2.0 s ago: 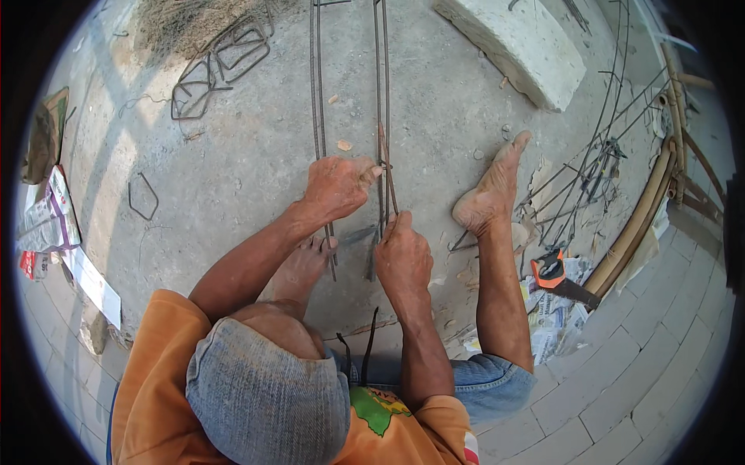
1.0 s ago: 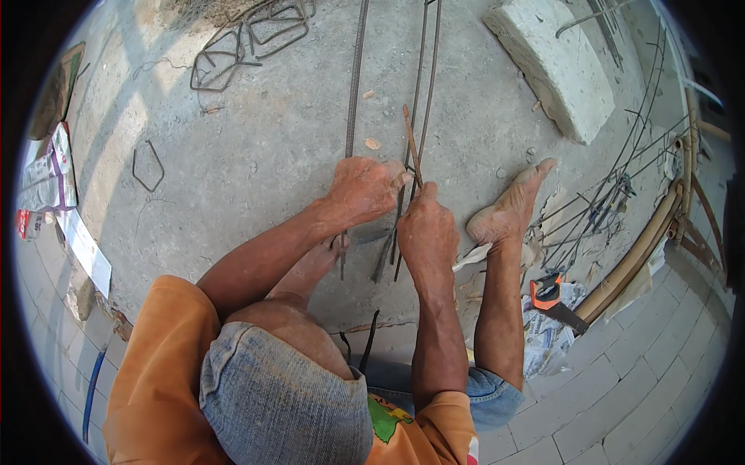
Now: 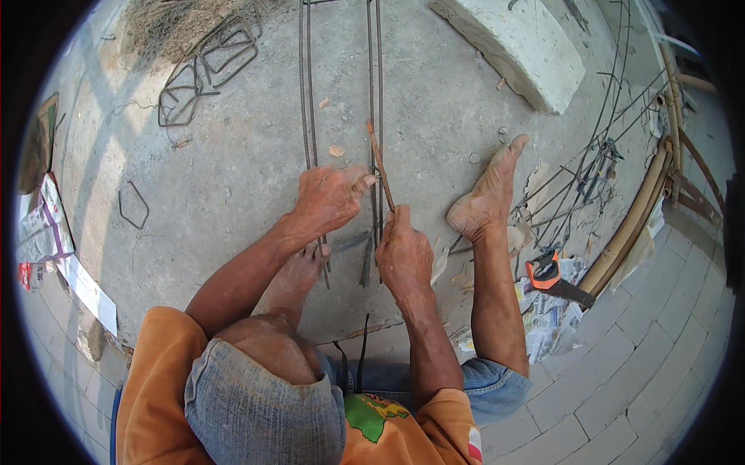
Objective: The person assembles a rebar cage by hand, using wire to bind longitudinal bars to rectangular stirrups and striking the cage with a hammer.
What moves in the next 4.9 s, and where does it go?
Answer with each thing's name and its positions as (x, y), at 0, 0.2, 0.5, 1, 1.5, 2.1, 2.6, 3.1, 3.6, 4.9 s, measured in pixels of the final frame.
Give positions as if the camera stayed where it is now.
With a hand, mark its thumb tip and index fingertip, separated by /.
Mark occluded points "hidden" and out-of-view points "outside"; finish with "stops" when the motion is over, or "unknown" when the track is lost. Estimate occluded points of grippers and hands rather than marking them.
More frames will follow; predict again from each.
long rebar cage: (342, 126) (343, 119) (321, 20) outside outside outside (329, 5) (343, 75) (346, 95) (346, 111)
thin rusty saw blade with wrapped handle: (385, 186) (387, 192) (366, 206) (382, 195) (381, 192) (393, 189) (378, 179) (391, 180) stops
left hand: (371, 178)/(361, 181) (368, 175)/(359, 178) (350, 173)/(342, 176) (364, 164)/(351, 168) (364, 162)/(354, 163) (373, 161)/(360, 161) (357, 172)/(347, 173) (369, 169)/(358, 173) (370, 175)/(358, 179) (372, 177)/(360, 182)
right hand: (389, 218)/(395, 222) (390, 229)/(397, 230) (376, 229)/(382, 223) (395, 221)/(398, 216) (390, 212)/(394, 208) (390, 223)/(401, 182) (387, 226)/(399, 182) (396, 230)/(404, 183) (392, 235)/(401, 189) (405, 244)/(408, 194)

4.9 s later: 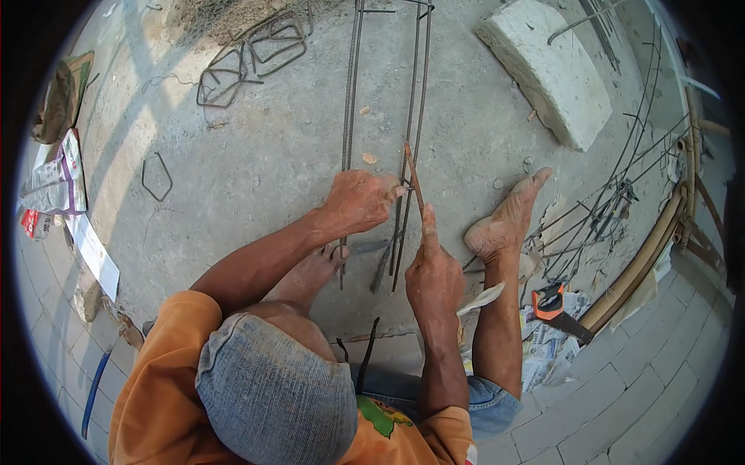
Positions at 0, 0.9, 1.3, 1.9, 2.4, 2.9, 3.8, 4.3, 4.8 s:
thin rusty saw blade with wrapped handle: (419, 198) (411, 187) (415, 199) (415, 202) (414, 187) (414, 182) (413, 183) (415, 172) (416, 203)
right hand: (421, 256)/(430, 209) (411, 243)/(425, 196) (409, 250)/(427, 204) (410, 247)/(425, 204) (409, 235)/(427, 189) (413, 238)/(431, 192) (411, 238)/(426, 191) (414, 232)/(428, 184) (411, 255)/(427, 209)

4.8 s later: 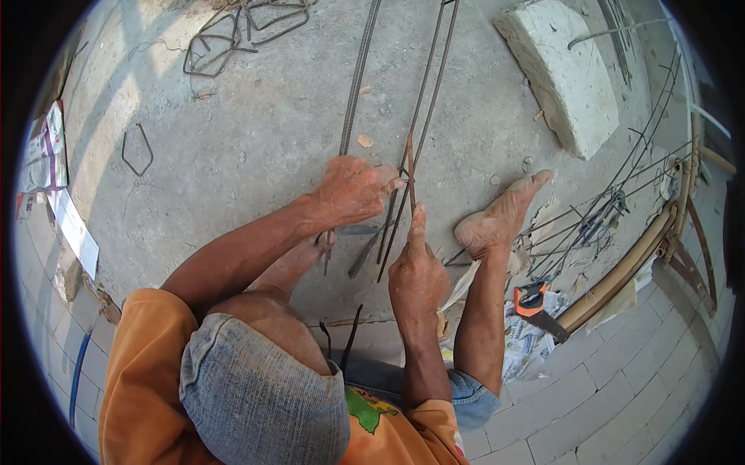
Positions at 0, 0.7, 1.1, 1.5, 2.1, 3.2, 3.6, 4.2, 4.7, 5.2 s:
long rebar cage: (384, 116) (385, 122) (383, 130) (385, 121) (389, 124) (390, 122) (387, 123) (394, 126) stops
thin rusty saw blade with wrapped handle: (412, 192) (412, 171) (411, 174) (414, 194) (416, 178) (413, 200) (411, 177) (417, 175) (413, 195) (416, 171)

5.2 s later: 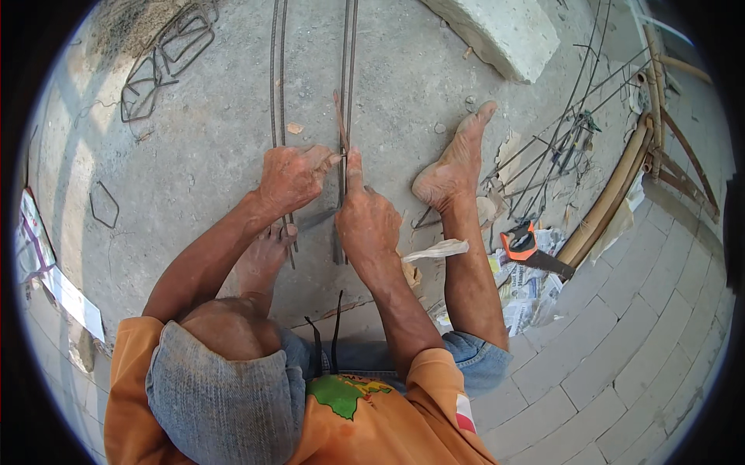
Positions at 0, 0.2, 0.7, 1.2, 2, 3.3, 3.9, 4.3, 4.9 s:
long rebar cage: (313, 107) (310, 111) (304, 116) (308, 116) (307, 91) (313, 71) (323, 39) (327, 39) (322, 51)
thin rusty saw blade with wrapped handle: (346, 144) (349, 153) (352, 182) (345, 156) (394, 194) (359, 194) stops
left hand: (331, 159)/(324, 160) (329, 158)/(324, 158) (328, 158)/(316, 161) (330, 157)/(318, 162) (328, 155)/(312, 161) (292, 173)/(265, 148) (310, 166)/(300, 151) (315, 168)/(298, 148) (310, 60)/(292, 58)
right hand: (353, 210)/(361, 159) (353, 206)/(361, 158) (351, 238)/(359, 189) (353, 217)/(358, 167) (381, 215)/(395, 187) (333, 189)/(352, 172) (349, 193)/(365, 176) (350, 190)/(361, 175) (350, 192)/(354, 177)

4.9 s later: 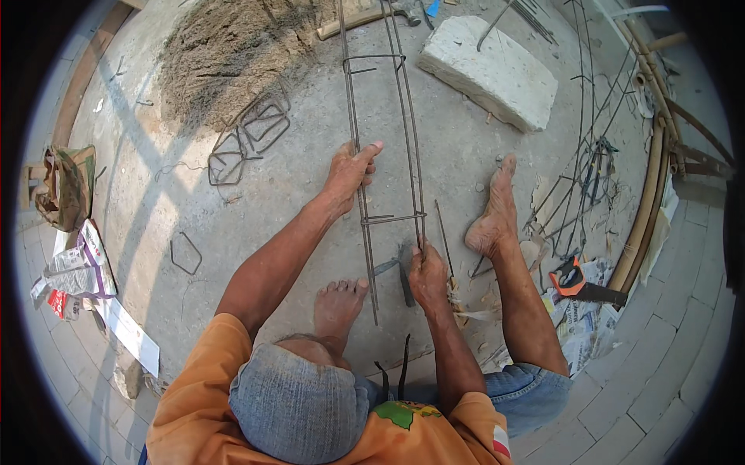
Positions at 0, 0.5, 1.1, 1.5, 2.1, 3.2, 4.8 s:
long rebar cage: (383, 134) (340, 123) (304, 135) (334, 149) (327, 167) (333, 151) (339, 156)
claw hammer with wooden handle: (365, 19) (365, 19) (365, 19) outside (404, 39) (453, 212) (488, 267)
left hand: (376, 142)/(359, 140) (332, 161)/(317, 138) (319, 190)/(303, 175) (323, 144)/(317, 141) (302, 156)/(298, 145) (310, 152)/(305, 147) (313, 154)/(292, 148)
right hand: (418, 249)/(420, 237) (413, 231)/(416, 217) (407, 165)/(420, 149) (382, 1)/outside (416, 52)/(428, 42) (427, 242)/(449, 237) (446, 285)/(456, 278)

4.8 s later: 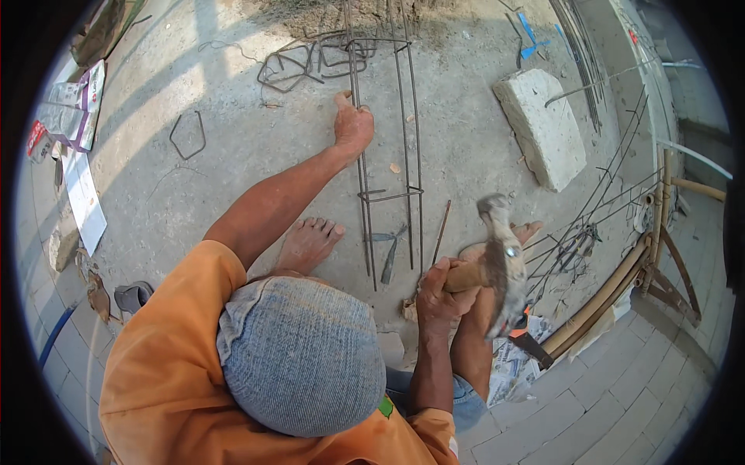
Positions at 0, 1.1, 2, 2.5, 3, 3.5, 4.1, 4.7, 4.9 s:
claw hammer with wooden handle: (480, 272) (512, 298) (463, 219) (421, 224) (415, 230) (560, 312) (553, 305) (617, 330) (423, 222)
right hand: (444, 271)/(454, 269) (445, 254)/(454, 255) (437, 239)/(447, 237) (408, 234)/(419, 240) (415, 240)/(422, 245) (481, 249)/(487, 253) (481, 250)/(481, 260) (540, 256)/(548, 264) (402, 250)/(411, 250)

